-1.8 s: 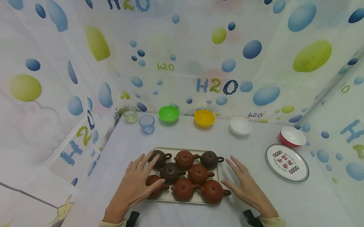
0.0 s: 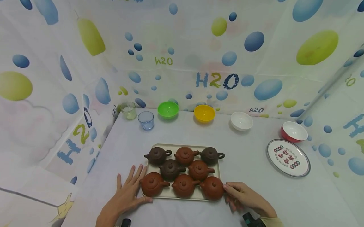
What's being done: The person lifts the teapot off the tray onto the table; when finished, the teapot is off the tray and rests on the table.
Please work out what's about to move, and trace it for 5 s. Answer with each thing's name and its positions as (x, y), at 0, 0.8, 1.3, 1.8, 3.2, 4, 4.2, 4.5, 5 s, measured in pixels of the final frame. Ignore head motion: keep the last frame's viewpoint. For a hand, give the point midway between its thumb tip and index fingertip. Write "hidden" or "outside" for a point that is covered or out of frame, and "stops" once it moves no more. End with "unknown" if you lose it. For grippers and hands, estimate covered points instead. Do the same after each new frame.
reddish-brown clay teapot: (213, 188) (221, 189) (245, 188) (245, 165) (225, 134) stops
right hand: (220, 193) (229, 199) (249, 197) (248, 172) (228, 140) (227, 141) (227, 141) (229, 141) (238, 149)

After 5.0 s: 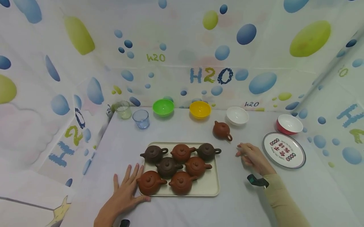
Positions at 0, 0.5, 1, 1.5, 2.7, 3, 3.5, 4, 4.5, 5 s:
dark brown clay teapot: (206, 151) (206, 151) (206, 151) (206, 152) (213, 150) (217, 150) (232, 157) (247, 164) (251, 147) (243, 132)
right hand: (234, 145) (224, 150) (210, 151) (210, 151) (219, 152) (223, 152) (239, 160) (252, 165) (255, 149) (246, 135)

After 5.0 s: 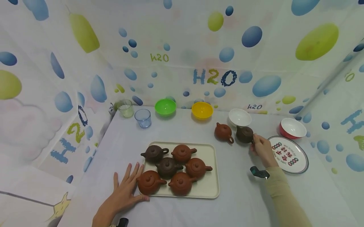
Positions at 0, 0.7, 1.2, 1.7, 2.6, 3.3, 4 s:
right hand: (248, 138) (246, 139) (245, 140) (245, 140) (255, 151) (216, 162) (200, 173)

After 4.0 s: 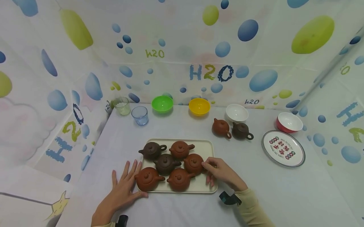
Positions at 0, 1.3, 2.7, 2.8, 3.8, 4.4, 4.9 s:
reddish-brown clay teapot: (194, 164) (194, 163) (218, 173) (225, 176) (229, 148) (221, 141) (221, 142)
right hand: (198, 169) (198, 167) (223, 181) (229, 184) (233, 155) (225, 146) (224, 148)

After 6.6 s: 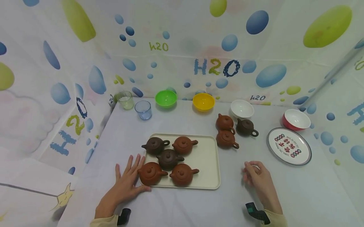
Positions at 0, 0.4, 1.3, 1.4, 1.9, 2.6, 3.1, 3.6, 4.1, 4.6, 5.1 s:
reddish-brown clay teapot: (182, 175) (182, 175) (182, 175) (182, 175) (182, 175) (182, 175) (182, 174) (185, 182) (209, 192) (235, 197) (249, 183)
right hand: (241, 162) (228, 170) (187, 171) (186, 171) (186, 172) (186, 173) (188, 173) (191, 179) (216, 191) (244, 199) (256, 188)

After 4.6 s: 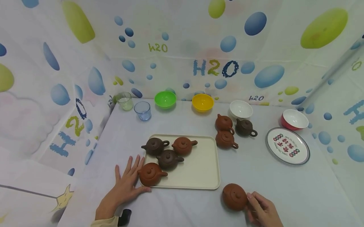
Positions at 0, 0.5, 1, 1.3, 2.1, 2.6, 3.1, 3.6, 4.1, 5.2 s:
reddish-brown clay teapot: (234, 197) (249, 182) (253, 148) (248, 141) (243, 142) stops
right hand: (243, 199) (256, 187) (257, 151) (253, 143) (247, 144) (248, 142) (255, 147) (263, 155) (240, 152) (185, 145)

